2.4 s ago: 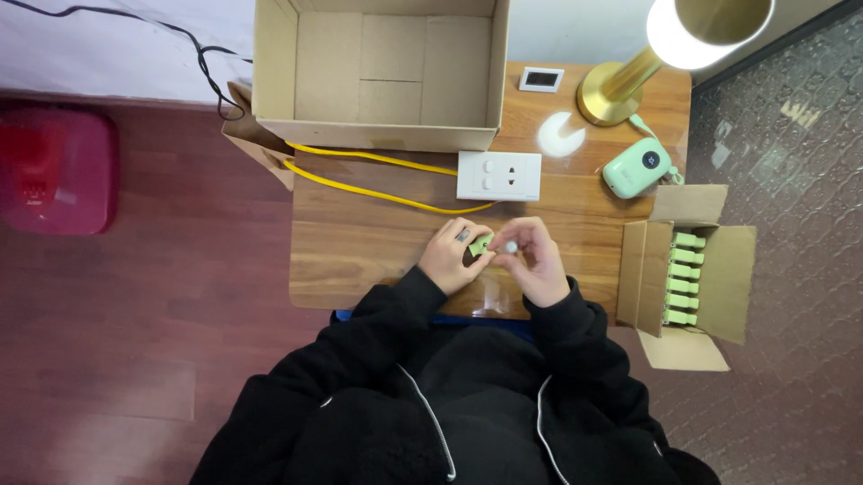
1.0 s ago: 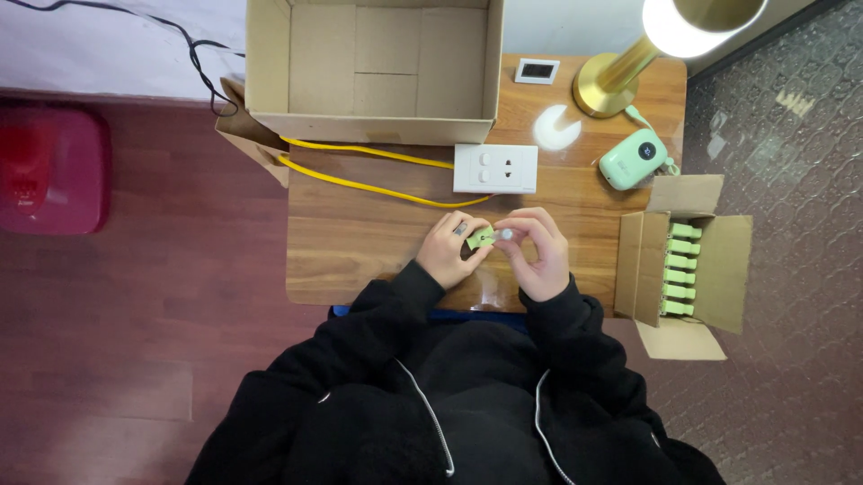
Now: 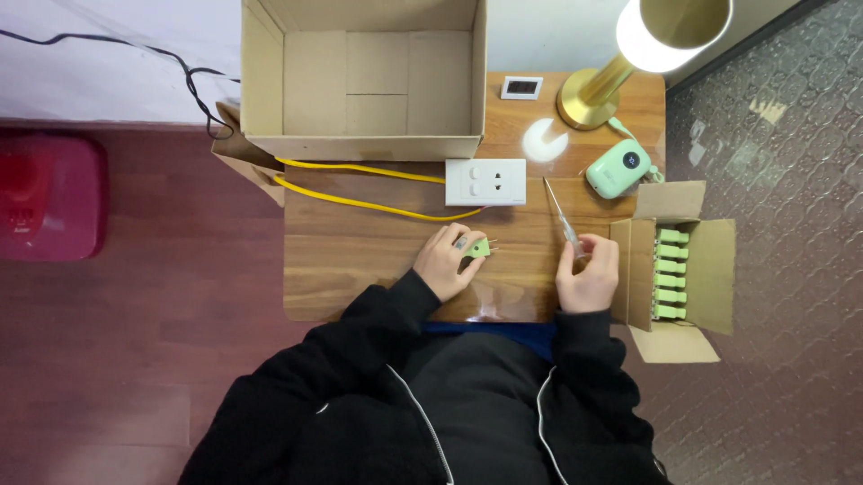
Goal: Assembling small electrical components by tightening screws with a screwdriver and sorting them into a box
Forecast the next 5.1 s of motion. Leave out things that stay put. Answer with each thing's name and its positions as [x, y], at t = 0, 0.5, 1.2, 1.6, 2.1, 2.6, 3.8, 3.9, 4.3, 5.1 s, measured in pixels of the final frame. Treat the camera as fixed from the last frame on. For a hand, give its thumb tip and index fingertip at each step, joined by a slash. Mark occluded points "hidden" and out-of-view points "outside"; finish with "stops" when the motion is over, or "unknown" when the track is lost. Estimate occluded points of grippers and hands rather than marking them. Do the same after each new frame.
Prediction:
green plug cover half: [479, 248] [476, 246] [477, 256] [478, 258] [500, 229] [494, 228] [517, 228] stops
left hand: [481, 258]/[484, 237] [475, 262]/[470, 231] [475, 271]/[472, 248] [474, 275]/[474, 246] [477, 270]/[475, 248] stops
right hand: [570, 244]/[582, 242] [539, 251]/[539, 236] [486, 268]/[486, 243] [484, 269]/[485, 247] [503, 240]/[507, 222] [504, 236]/[498, 227] [495, 251]/[497, 252] [501, 247]/[503, 247] [506, 249]/[505, 248] [509, 247]/[511, 248]

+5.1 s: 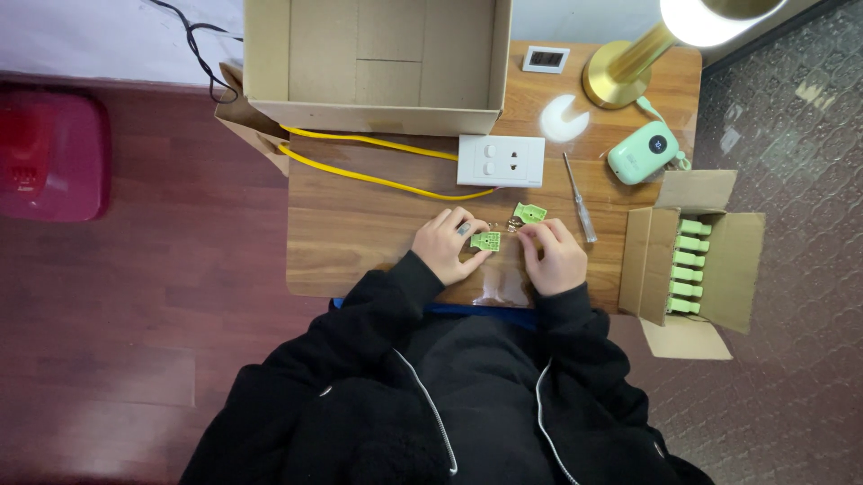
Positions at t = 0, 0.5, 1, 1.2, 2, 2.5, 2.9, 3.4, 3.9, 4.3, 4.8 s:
yellow cable: [382, 183] [382, 182] [374, 196] [371, 207] stops
metal plug prong: [515, 221] [515, 221] [515, 221] [515, 221] [515, 221] [515, 221] [515, 221] [515, 221] [514, 221] [501, 233] [500, 236]
metal plug prong: [515, 229] hidden hidden hidden hidden [513, 233] [509, 234] [502, 245] stops
left hand: [489, 253]/[486, 232] [464, 203]/[473, 197] [456, 223]/[464, 219] [458, 243]/[463, 243] stops
right hand: [521, 232]/[523, 234] [494, 249]/[496, 229] [496, 250]/[496, 230] [495, 249]/[495, 230] [497, 248]/[496, 230] [509, 239]/[511, 227] [513, 236]/[514, 236] [512, 245]/[512, 253] [522, 225]/[519, 225] [505, 233]/[505, 235] [513, 237]/[508, 243]

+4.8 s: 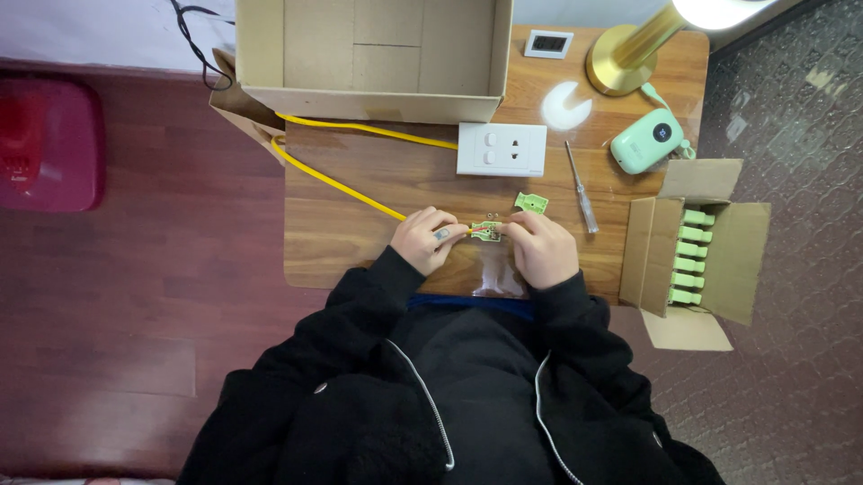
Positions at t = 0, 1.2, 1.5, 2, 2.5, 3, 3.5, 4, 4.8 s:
green plug cover half: [531, 203] [528, 205] [528, 209] [491, 232] [488, 230] [487, 231] [494, 236] [493, 231] [490, 238]
left hand: [464, 233]/[464, 230] [464, 234]/[463, 231] [465, 233]/[464, 230] [464, 233]/[463, 230] [464, 232]/[464, 230] [475, 235]/[467, 227] [488, 238]/[489, 230] [487, 245]/[492, 241] [492, 215]/[484, 215]
right hand: [513, 229]/[508, 234] [535, 214]/[538, 196] [526, 222]/[541, 199] [497, 244]/[496, 222] [492, 242]/[492, 222] [490, 243]/[495, 226] [498, 243]/[499, 236] [496, 244]/[500, 237] [495, 245]/[495, 228]

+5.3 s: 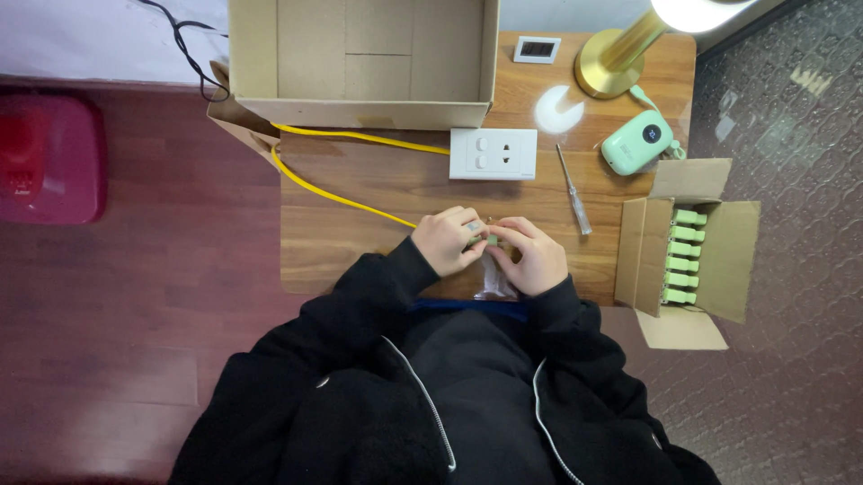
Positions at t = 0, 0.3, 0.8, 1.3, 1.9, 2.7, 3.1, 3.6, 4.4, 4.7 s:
green plug base half: [488, 240] [487, 240] [488, 239] [486, 242] [473, 221] [474, 210] [474, 209] [473, 210] [477, 211] [470, 205]
green plug cover half: [488, 241] [488, 242] [488, 241] [487, 240] [475, 218] [476, 208] [477, 208] [476, 208] [478, 209] [472, 204]
yellow cable: [367, 209] [366, 208] [365, 208] [363, 208] [356, 220] [359, 227] stops
small metal screw: [489, 218] [489, 218] [489, 218] hidden hidden [489, 215] [479, 217] [478, 216] [478, 215] [471, 209]
left hand: [484, 245]/[477, 238] [481, 249]/[475, 241] [477, 248]/[471, 243] [472, 248]/[475, 243] [473, 231]/[467, 222] [477, 221]/[473, 210] [474, 221]/[470, 209] [476, 223]/[472, 213] [473, 221]/[472, 211] [469, 216]/[467, 208]
right hand: [487, 248]/[489, 232] [486, 248]/[487, 232] [486, 247]/[486, 231] [484, 252]/[487, 231] [503, 226]/[508, 202] [491, 220]/[487, 215] [482, 220]/[480, 217] [482, 215]/[483, 219] [553, 209]/[571, 201] [573, 209]/[590, 214]

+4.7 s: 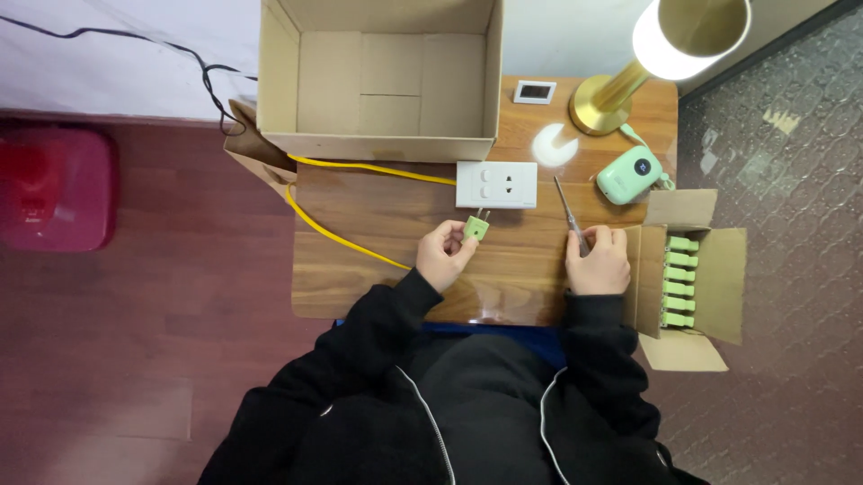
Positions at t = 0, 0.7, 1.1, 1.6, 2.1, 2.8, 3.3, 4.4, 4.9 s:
clear-handled screwdriver: [572, 220] [519, 260] stops
right hand: [571, 234]/[588, 239] [530, 276]/[528, 268] [529, 276]/[521, 269] [527, 274]/[517, 267] [522, 259]/[519, 246] [521, 262]/[509, 252] [522, 258]/[514, 246] [519, 264]/[526, 255] [518, 258]/[523, 241]

